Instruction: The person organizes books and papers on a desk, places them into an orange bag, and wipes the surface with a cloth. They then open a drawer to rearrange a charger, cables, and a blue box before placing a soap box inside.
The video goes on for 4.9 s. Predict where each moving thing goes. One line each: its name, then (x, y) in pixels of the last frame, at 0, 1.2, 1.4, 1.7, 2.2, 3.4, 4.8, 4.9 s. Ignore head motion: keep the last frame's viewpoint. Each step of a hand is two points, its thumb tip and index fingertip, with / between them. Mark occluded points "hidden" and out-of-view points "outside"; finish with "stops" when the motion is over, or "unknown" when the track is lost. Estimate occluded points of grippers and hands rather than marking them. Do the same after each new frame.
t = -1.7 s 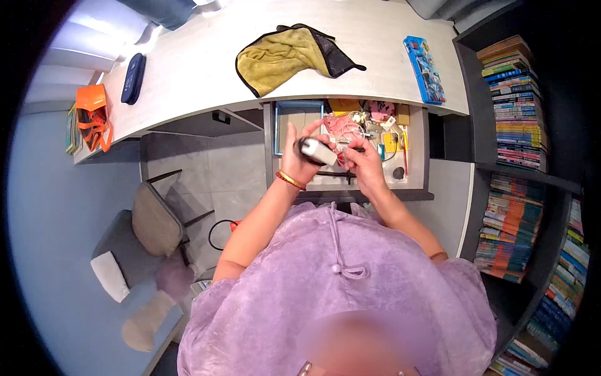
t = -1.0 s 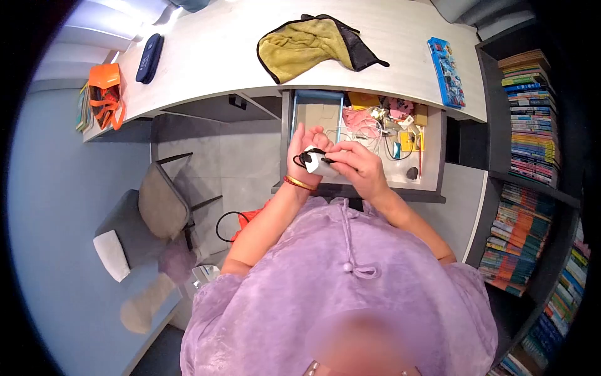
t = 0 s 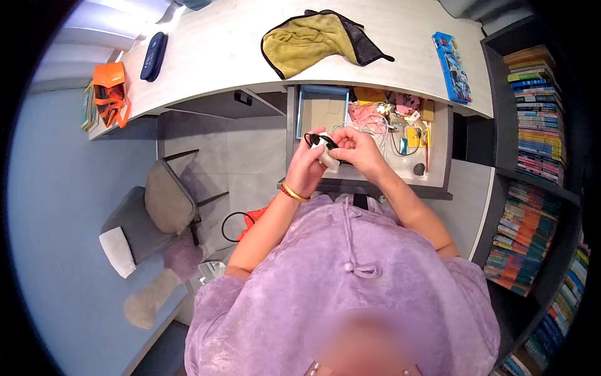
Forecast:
white charger with black cable: (325, 152) (327, 148) (324, 152) (309, 161) (278, 161) (308, 144) (236, 54) (236, 54)
left hand: (323, 148)/(321, 131) (337, 152)/(325, 135) (332, 157)/(326, 141) (316, 159)/(312, 148) (282, 157)/(278, 146) (314, 152)/(298, 132) (272, 86)/(263, 72) (294, 104)/(294, 92)
right hand: (330, 154)/(332, 145) (341, 156)/(344, 151) (337, 161)/(340, 156) (342, 144)/(342, 137) (387, 145)/(380, 136) (316, 148)/(318, 147) (384, 138)/(389, 124) (386, 137)/(390, 128)

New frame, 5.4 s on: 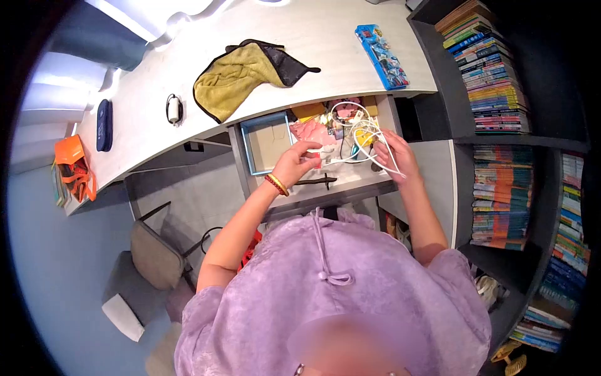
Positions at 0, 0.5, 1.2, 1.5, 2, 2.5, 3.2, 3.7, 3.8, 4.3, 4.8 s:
black plastic stand: (315, 181) (315, 181) (308, 182) (311, 170) (304, 146) (315, 79) (330, 42) stops
light blue cardboard box: (269, 142) (269, 142) (269, 142) (269, 142) (269, 142) (269, 142) (269, 146) (272, 164) (270, 163) (258, 167) (222, 168)
yellow-orange packet: (308, 112) (308, 112) (308, 112) (308, 112) (308, 112) (308, 112) (308, 112) (307, 122) (308, 130) (319, 163) (319, 163)
left hand: (318, 160)/(320, 147) (302, 150)/(302, 156) (305, 183)/(305, 178) (300, 175)/(300, 175) (297, 159)/(301, 158) (306, 94)/(306, 90) (282, 175)/(279, 172) (287, 192)/(283, 189) (286, 192)/(283, 189) (265, 210)/(263, 203) (223, 215)/(224, 209)
right hand: (385, 134)/(378, 132) (388, 134)/(379, 125) (386, 147)/(384, 139) (379, 146)/(378, 136) (331, 161)/(325, 157) (332, 109)/(324, 105) (346, 112)/(345, 106) (329, 133)/(326, 115) (330, 139)/(326, 121) (282, 109)/(291, 100) (262, 118)/(266, 103)

